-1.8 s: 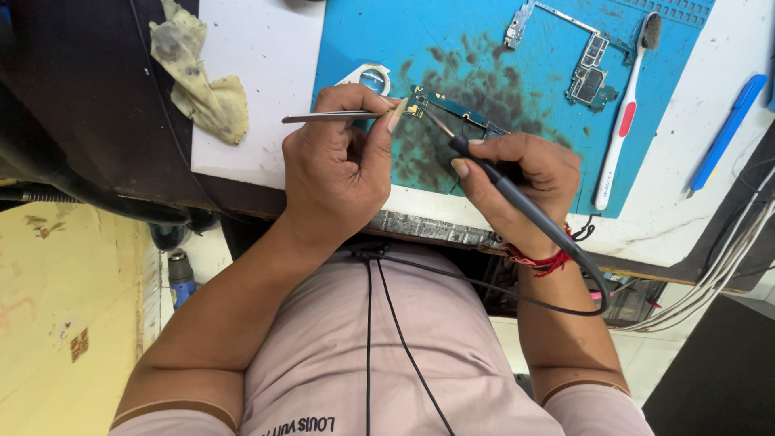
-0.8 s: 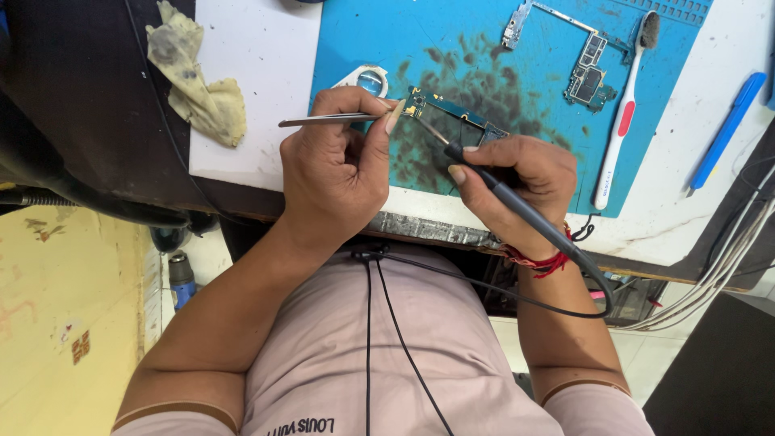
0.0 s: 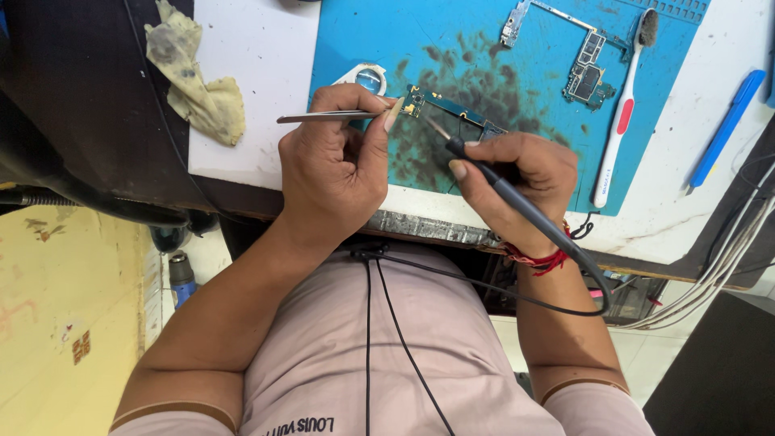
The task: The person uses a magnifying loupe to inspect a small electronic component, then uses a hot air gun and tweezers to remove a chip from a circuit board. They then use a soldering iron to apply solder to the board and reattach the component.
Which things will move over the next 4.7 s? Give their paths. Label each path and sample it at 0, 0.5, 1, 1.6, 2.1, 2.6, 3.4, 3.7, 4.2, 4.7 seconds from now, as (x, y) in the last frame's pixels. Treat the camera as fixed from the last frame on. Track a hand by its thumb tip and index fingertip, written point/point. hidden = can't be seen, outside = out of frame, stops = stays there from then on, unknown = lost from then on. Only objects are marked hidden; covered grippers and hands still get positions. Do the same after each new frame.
metal tweezers: (335, 116) (333, 116) (334, 116) (334, 116) (333, 116) (335, 114) (341, 114) (344, 116) (347, 119) (353, 119)
dark grey soldering iron: (496, 183) (494, 182) (495, 180) (497, 180) (495, 186) (526, 169) (500, 160) (491, 149) (529, 132) (531, 157)
L-shaped blue-green circuit board: (472, 117) (472, 117) (472, 117) (472, 117) (472, 117) (472, 117) (472, 120) (464, 103) (480, 95) (480, 95)
right hand: (458, 162)/(476, 150) (455, 165)/(472, 154) (457, 163)/(475, 150) (459, 161)/(476, 149) (458, 162)/(475, 152) (496, 137)/(511, 129) (485, 131)/(486, 109) (490, 124)/(471, 108) (520, 105)/(518, 76) (510, 127)/(523, 117)

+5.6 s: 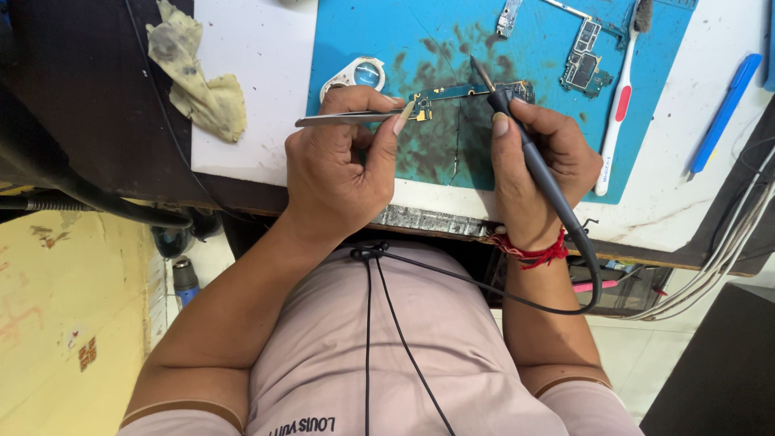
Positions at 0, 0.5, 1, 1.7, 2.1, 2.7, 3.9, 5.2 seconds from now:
dark grey soldering iron: (529, 149) (530, 149) (496, 194) (479, 207) stops
right hand: (504, 116)/(517, 107) (507, 117)/(519, 105) (471, 166)/(487, 151) (452, 178)/(471, 175) (453, 178)/(472, 176) (451, 178)/(469, 176) (451, 179)/(467, 173) (450, 174)/(466, 169)

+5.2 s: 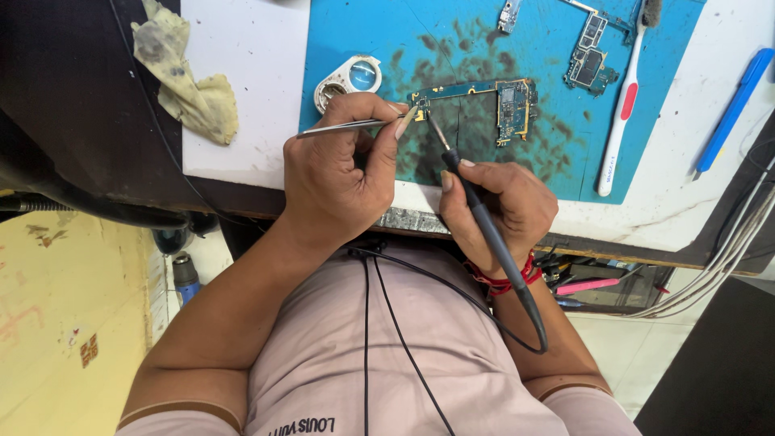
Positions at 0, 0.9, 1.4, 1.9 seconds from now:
dark grey soldering iron: (476, 206) (475, 209) (479, 209) (493, 123)
right hand: (449, 174)/(466, 169) (449, 176)/(465, 171) (457, 177)/(471, 169) (467, 104)/(481, 68)

